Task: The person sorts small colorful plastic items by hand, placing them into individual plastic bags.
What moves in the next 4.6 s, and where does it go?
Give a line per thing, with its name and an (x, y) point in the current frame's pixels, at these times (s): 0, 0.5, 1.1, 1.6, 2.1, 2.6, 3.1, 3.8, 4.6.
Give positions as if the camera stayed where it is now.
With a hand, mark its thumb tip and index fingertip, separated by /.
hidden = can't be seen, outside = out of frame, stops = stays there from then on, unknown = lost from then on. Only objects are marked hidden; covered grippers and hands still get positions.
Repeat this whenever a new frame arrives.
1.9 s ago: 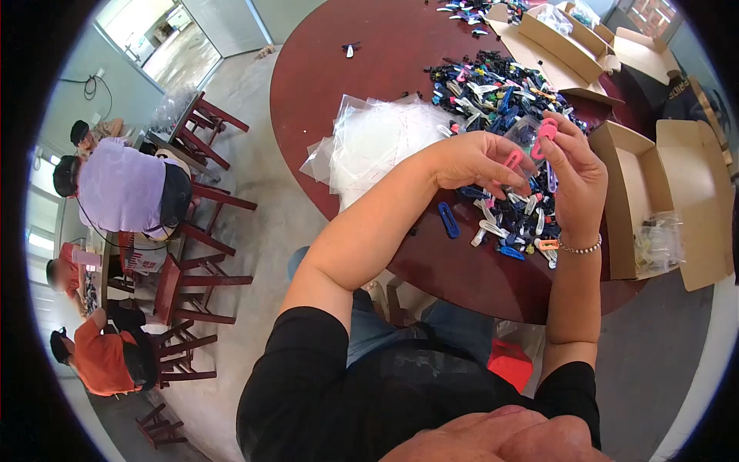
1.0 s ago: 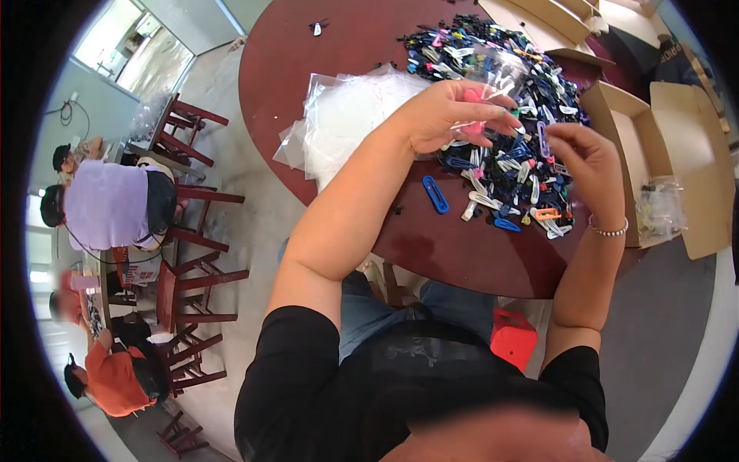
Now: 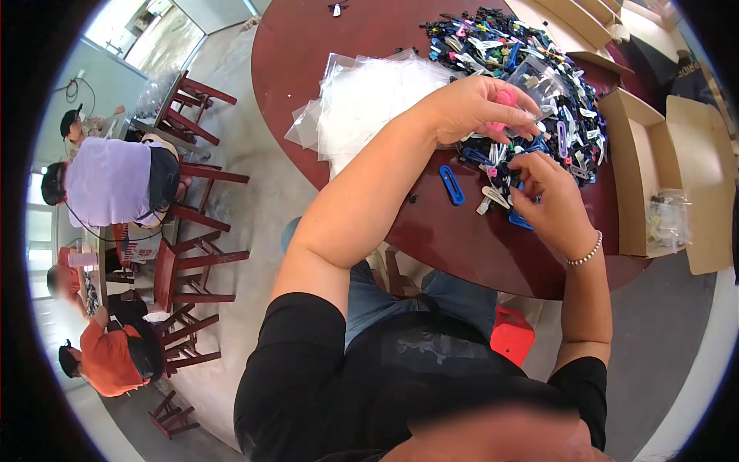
large pink hair clip: (505, 104) (503, 104) (502, 101) (501, 101) (502, 100) (502, 101) (500, 102) (501, 102) (515, 121)
small black claw clips: hidden hidden (542, 144) (546, 146) (558, 128) hidden hidden hidden hidden
left hand: (532, 119)/(536, 115) (530, 119)/(535, 116) (529, 116)/(533, 113) (526, 115)/(531, 111) (528, 115)/(533, 112) (526, 119)/(531, 114) (528, 118)/(530, 112) (529, 114)/(532, 113) (536, 132)/(544, 130)
right hand: (518, 194)/(515, 170) (505, 182)/(499, 164) (557, 148)/(545, 128) (560, 143)/(548, 126) (563, 140)/(557, 129) (502, 172)/(510, 154) (541, 152)/(543, 145) (579, 135)/(555, 130) (549, 89)/(543, 78)

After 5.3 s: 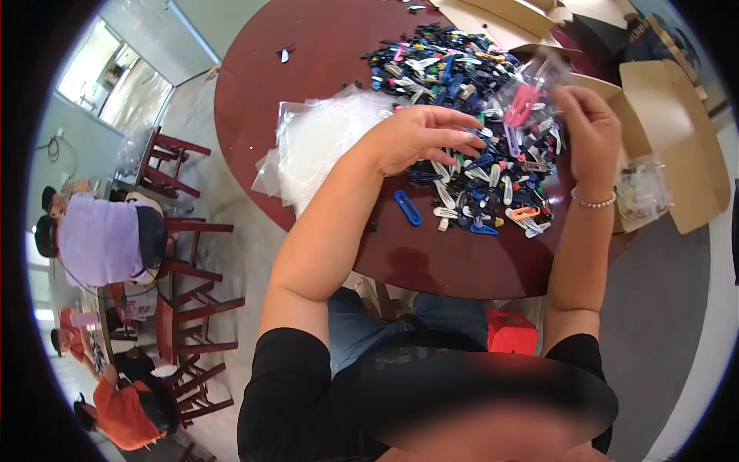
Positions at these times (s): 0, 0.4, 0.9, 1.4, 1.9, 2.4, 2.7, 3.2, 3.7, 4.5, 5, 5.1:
clear plastic bag with pink clips: (529, 95) (637, 190) stops
clear plastic bag with dark clips: hidden hidden hidden (381, 159) (381, 163) (423, 146) (469, 129) (473, 123) (473, 124) (486, 145) stops
large pink hair clip: (522, 104) (638, 187) hidden hidden hidden hidden hidden hidden hidden hidden hidden hidden
left hand: (468, 136)/(480, 128) (470, 140)/(481, 131) (463, 126)/(474, 121) (408, 73)/(416, 77) (421, 82)/(426, 84) (449, 113)/(460, 126) (461, 149)/(468, 153) (460, 134)/(463, 140) (464, 143)/(468, 141) (468, 186)/(484, 173) (468, 187)/(480, 174) (470, 181)/(481, 169)
right hand: (560, 95)/(554, 91) (649, 181)/(649, 182) (636, 189)/(643, 180) (400, 181)/(392, 163) (403, 177)/(397, 169) (460, 131)/(462, 108) (484, 119)/(485, 92) (504, 108)/(510, 94) (481, 130)/(486, 118) (464, 171)/(461, 154) (461, 180)/(465, 164) (457, 175)/(461, 159)

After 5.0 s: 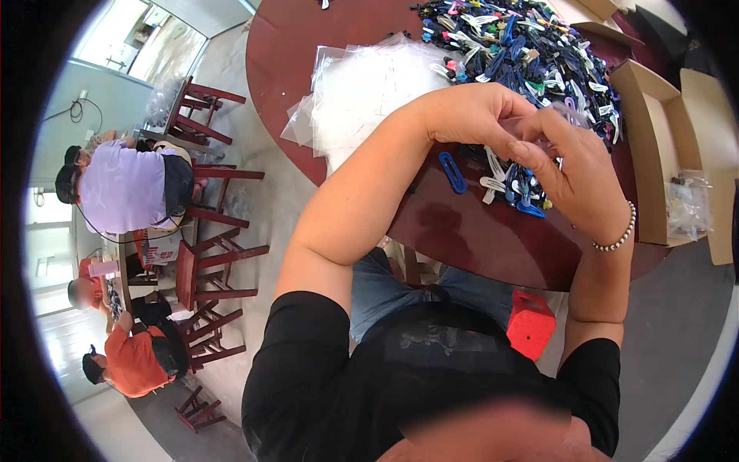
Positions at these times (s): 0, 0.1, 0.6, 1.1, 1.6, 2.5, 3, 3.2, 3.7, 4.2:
clear plastic bag with dark clips: (554, 120) (552, 117) (494, 40) (505, 37) (513, 42) (528, 56) (557, 121) (562, 122) (562, 126) (560, 105)
bunch of small black claw clips: hidden hidden hidden hidden (544, 86) (564, 75) (608, 123) (604, 121) (593, 116) hidden
left hand: (525, 161)/(539, 149) (528, 154)/(541, 143) (512, 73)/(511, 62) (516, 80)/(514, 68) (516, 81)/(513, 71) (524, 100)/(526, 85) (546, 157)/(553, 147) (544, 162)/(552, 149) (548, 165)/(559, 159) (546, 147)/(553, 142)
right hand: (520, 151)/(526, 134) (517, 146)/(522, 127) (490, 142)/(478, 122) (482, 144)/(472, 131) (555, 86)/(544, 76) (569, 76)/(557, 69) (571, 96)/(575, 81) (625, 85)/(612, 75) (613, 87)/(586, 65) (597, 98)/(599, 75)

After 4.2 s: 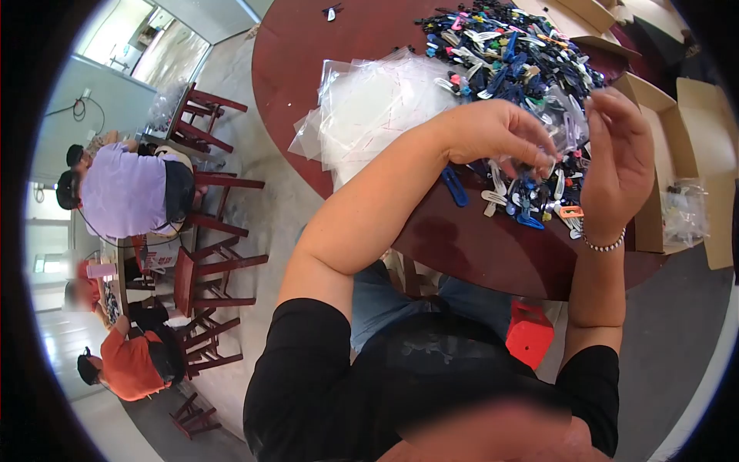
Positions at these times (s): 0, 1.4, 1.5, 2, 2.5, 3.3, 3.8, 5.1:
clear plastic bag with dark clips: (560, 124) (501, 57) (502, 55) (512, 62) (548, 104) (646, 128) (682, 211) (685, 218)
left hand: (546, 164)/(553, 159) (511, 79)/(514, 79) (513, 80)/(515, 81) (515, 87)/(519, 87) (542, 144)/(549, 134) (539, 146)/(545, 133) (539, 145)/(547, 134) (459, 33)/(464, 39)
right hand: (595, 118)/(598, 97) (538, 155)/(541, 148) (551, 157)/(553, 151) (549, 158)/(547, 141) (564, 113)/(573, 96) (678, 129)/(674, 122) (688, 217)/(688, 219) (447, 126)/(442, 119)

